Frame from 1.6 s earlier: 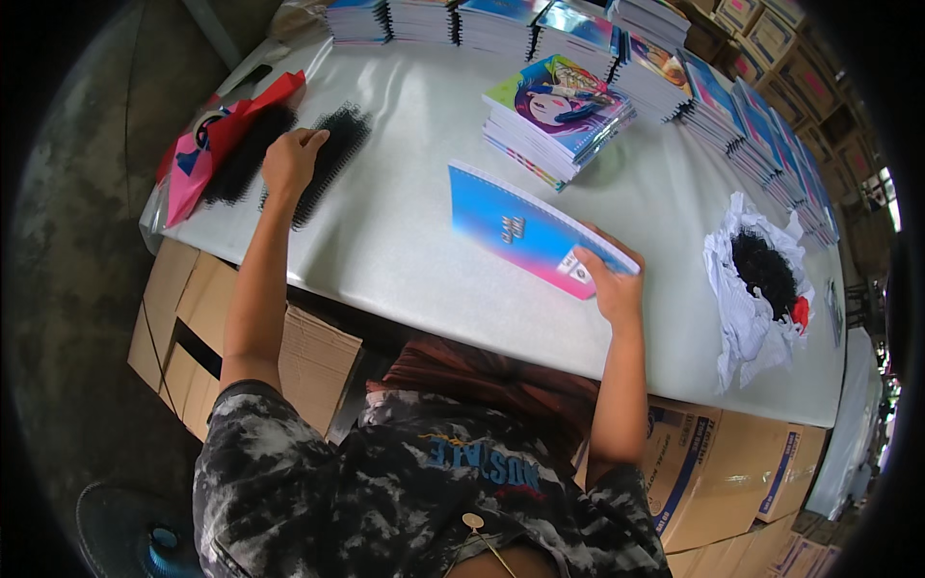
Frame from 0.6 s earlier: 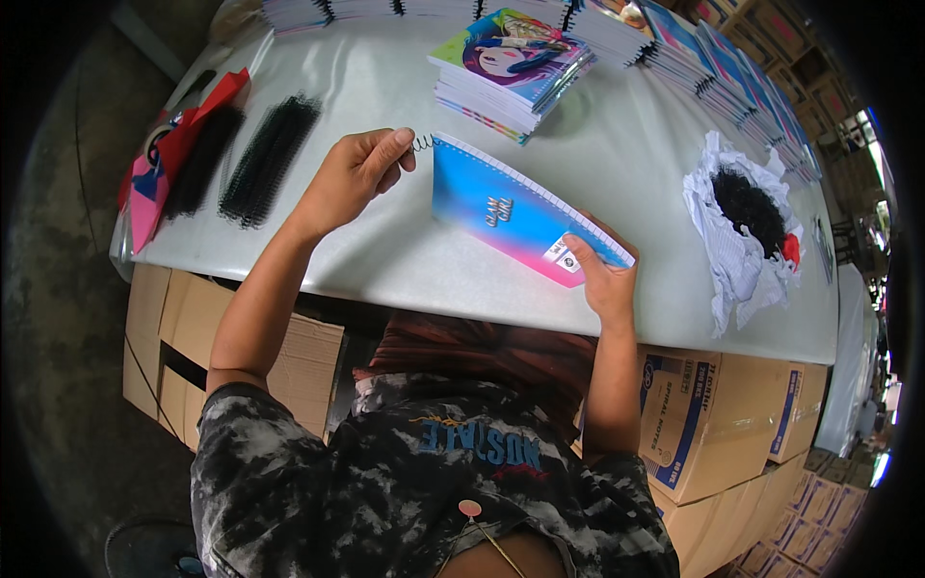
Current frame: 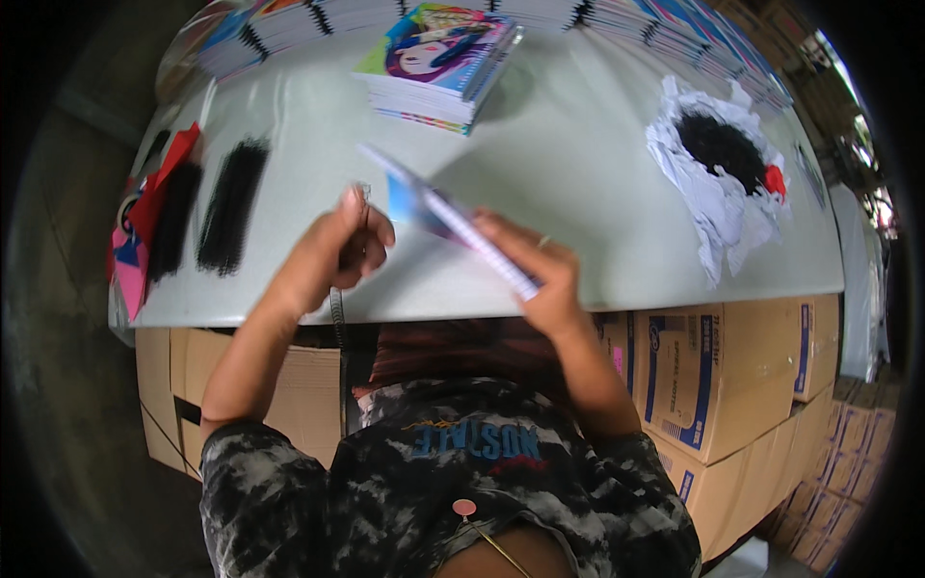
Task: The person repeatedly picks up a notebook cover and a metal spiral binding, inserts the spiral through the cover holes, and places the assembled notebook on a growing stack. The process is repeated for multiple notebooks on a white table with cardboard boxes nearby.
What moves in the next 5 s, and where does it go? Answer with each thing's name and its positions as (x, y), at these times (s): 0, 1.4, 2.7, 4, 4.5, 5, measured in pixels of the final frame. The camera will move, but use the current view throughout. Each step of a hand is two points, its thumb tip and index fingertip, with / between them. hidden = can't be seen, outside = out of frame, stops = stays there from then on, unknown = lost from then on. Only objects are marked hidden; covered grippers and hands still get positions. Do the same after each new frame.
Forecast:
blue and pink Glam Girl notebook: (445, 220) (496, 209) (489, 218) (422, 270) (420, 267) (419, 239)
black spiral coil: (341, 275) (402, 203) (380, 157) (325, 220) (318, 216) (351, 189)
left hand: (361, 188)/(380, 244) (426, 208)/(435, 197) (375, 180)/(388, 142) (383, 253)/(276, 158) (418, 299)/(380, 254) (429, 320)/(409, 253)
right hand: (488, 253)/(480, 221) (550, 222)/(552, 195) (541, 237)/(531, 208) (477, 284)/(463, 260) (469, 278)/(453, 254) (467, 273)/(459, 242)

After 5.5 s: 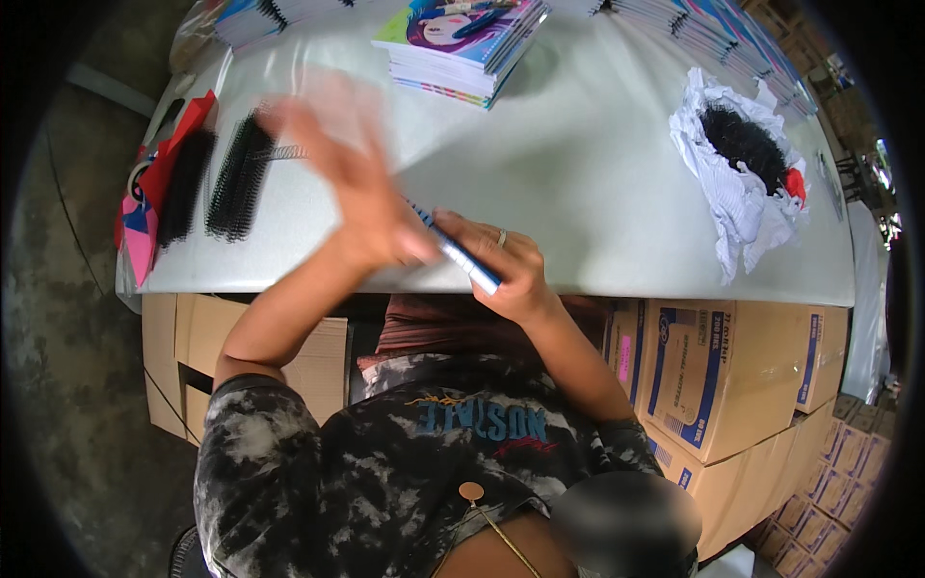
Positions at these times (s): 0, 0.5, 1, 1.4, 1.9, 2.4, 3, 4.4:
blue and pink Glam Girl notebook: (434, 234) (416, 179) (436, 166) (542, 249) (564, 221) (579, 207) (577, 174) (588, 155)
blue and pink Glam Girl notebook: (460, 23) (460, 23) (460, 23) (460, 23) (460, 23) (460, 23) (459, 17) (506, 192)
black spiral coil: (354, 171) (393, 173) (460, 151) (575, 176) (594, 173) (603, 157) (602, 132) (606, 121)
left hand: (454, 279)/(387, 153) (473, 328)/(474, 264) (518, 323)/(504, 224) (485, 158)/(498, 146) (510, 153)/(515, 142) (520, 137)/(519, 130) (445, 73)/(455, 40) (286, 144)/(268, 131)
right hand: (455, 247)/(449, 213) (473, 240)/(456, 202) (484, 226)/(496, 175) (549, 165)/(551, 163) (554, 176)/(569, 157) (565, 156)/(571, 138) (509, 219)/(542, 169) (555, 209)/(556, 191)

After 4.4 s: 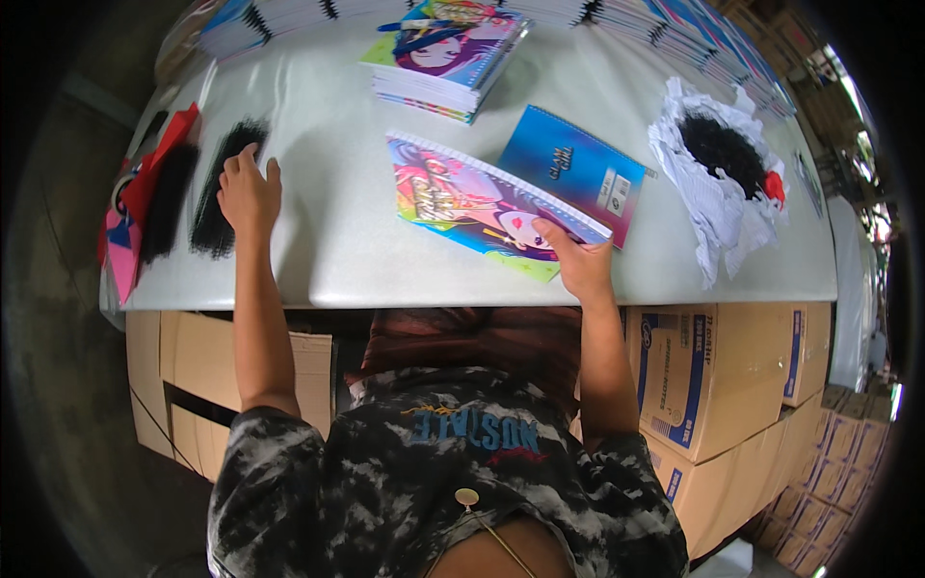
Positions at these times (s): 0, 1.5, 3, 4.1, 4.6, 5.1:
blue and pink Glam Girl notebook: (488, 207) (480, 204) (461, 224) (442, 261) (436, 253) (426, 221)
black spiral coil: hidden (359, 155) (353, 174) (344, 201) (350, 207) (386, 183)
left hand: (269, 160)/(252, 146) (354, 154)/(357, 175) (362, 170)/(365, 143) (404, 248)/(342, 160) (428, 299)/(361, 178) (459, 343)/(464, 269)
right hand: (537, 223)/(539, 204) (530, 221)/(536, 194) (519, 244)/(505, 219) (470, 277)/(460, 250) (469, 280)/(463, 254) (469, 249)/(465, 221)

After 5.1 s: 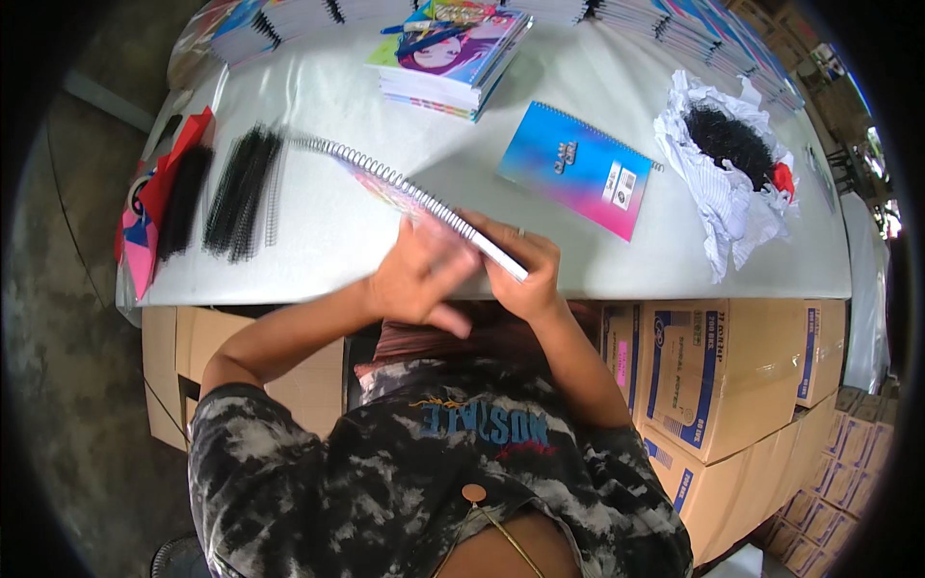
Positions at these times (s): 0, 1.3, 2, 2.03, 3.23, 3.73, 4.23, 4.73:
blue and pink Glam Girl notebook: (431, 214) (506, 249) (588, 112) (597, 98) (577, 159) stops
blue and pink Glam Girl notebook: (449, 40) (449, 40) (449, 40) (449, 40) outside (479, 201) (477, 215) (495, 191)
black spiral coil: (393, 178) (541, 191) (615, 203) (595, 187) (550, 196) stops
black spiral coil: hidden hidden hidden hidden hidden (268, 196) (291, 204) (361, 152)
left hand: (465, 335)/(466, 260) (472, 178)/(479, 162) (477, 91)/(418, 41) (496, 99)/(448, 56) outside (402, 201)/(403, 156) (298, 164)/(288, 166) (367, 151)/(372, 166)
right hand: (475, 242)/(468, 214) (510, 182)/(509, 184) (697, 176)/(721, 160) (685, 182)/(708, 167) (578, 213)/(626, 167) (551, 226)/(549, 196) (536, 225)/(534, 199) (546, 211)/(548, 180)

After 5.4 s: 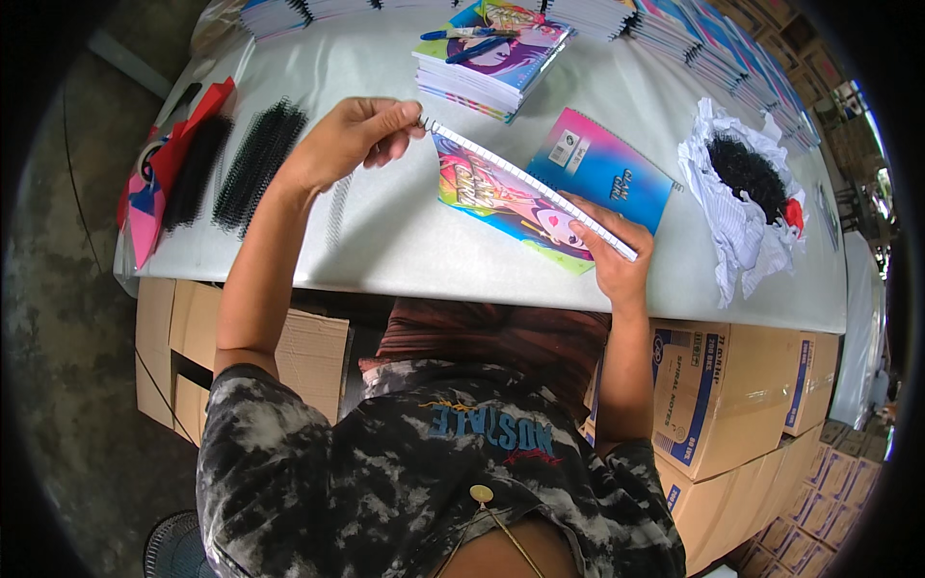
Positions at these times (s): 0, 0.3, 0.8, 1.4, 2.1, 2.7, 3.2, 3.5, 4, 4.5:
blue and pink Glam Girl notebook: (520, 198) (522, 201) (512, 218) (485, 215) (479, 245) (490, 233) (497, 225) (482, 207) (406, 190) (417, 172)
black spiral coil: (361, 156) (430, 127) (445, 135) (367, 117) (370, 148) (417, 121) (422, 136) (429, 136) (369, 125) (402, 141)
left hand: (416, 109)/(410, 140) (420, 139)/(431, 108) (420, 163)/(426, 136) (439, 220)/(377, 118) (445, 294)/(425, 185) (471, 298)/(461, 188) (472, 314)/(476, 226) (484, 306)/(473, 199) (450, 248)/(417, 145) (452, 332)/(444, 229)
right hand: (574, 225)/(573, 199) (566, 229)/(565, 206) (555, 242)/(547, 209) (520, 252)/(525, 216) (505, 260)/(509, 225) (510, 259)/(515, 221) (504, 248)/(504, 209) (483, 250)/(483, 211) (439, 241)/(435, 198) (428, 244)/(431, 191)

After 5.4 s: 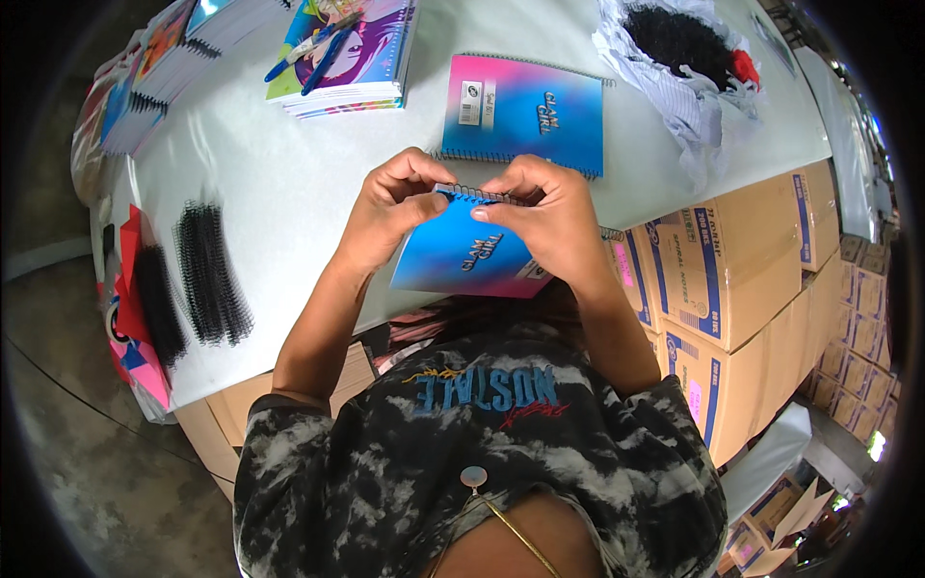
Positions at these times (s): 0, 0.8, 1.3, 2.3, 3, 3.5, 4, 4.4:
blue and pink Glam Girl notebook: (484, 249) (548, 93) (530, 100) stops
blue and pink Glam Girl notebook: (344, 51) (344, 51) (344, 51) (493, 63) (459, 229) (449, 207) (433, 206) (442, 194)
black spiral coil: (506, 199) (557, 22) (543, 54) hidden (539, 48) stops
black spiral coil: hidden hidden hidden hidden hidden hidden (215, 206) (242, 251)
left hand: (444, 202)/(446, 187) (482, 77)/(456, 54) (482, 153)/(459, 109) (473, 125)/(485, 95) (388, 248)/(374, 246) (324, 238)/(310, 209) (220, 213)/(208, 220) (226, 210)/(231, 199)
right hand: (479, 214)/(489, 196) (627, 131)/(660, 107) (569, 174)/(594, 148) (523, 165)/(532, 103) (524, 243)/(541, 224) (503, 221)/(497, 195) (494, 226)/(478, 198) (504, 207)/(488, 185)

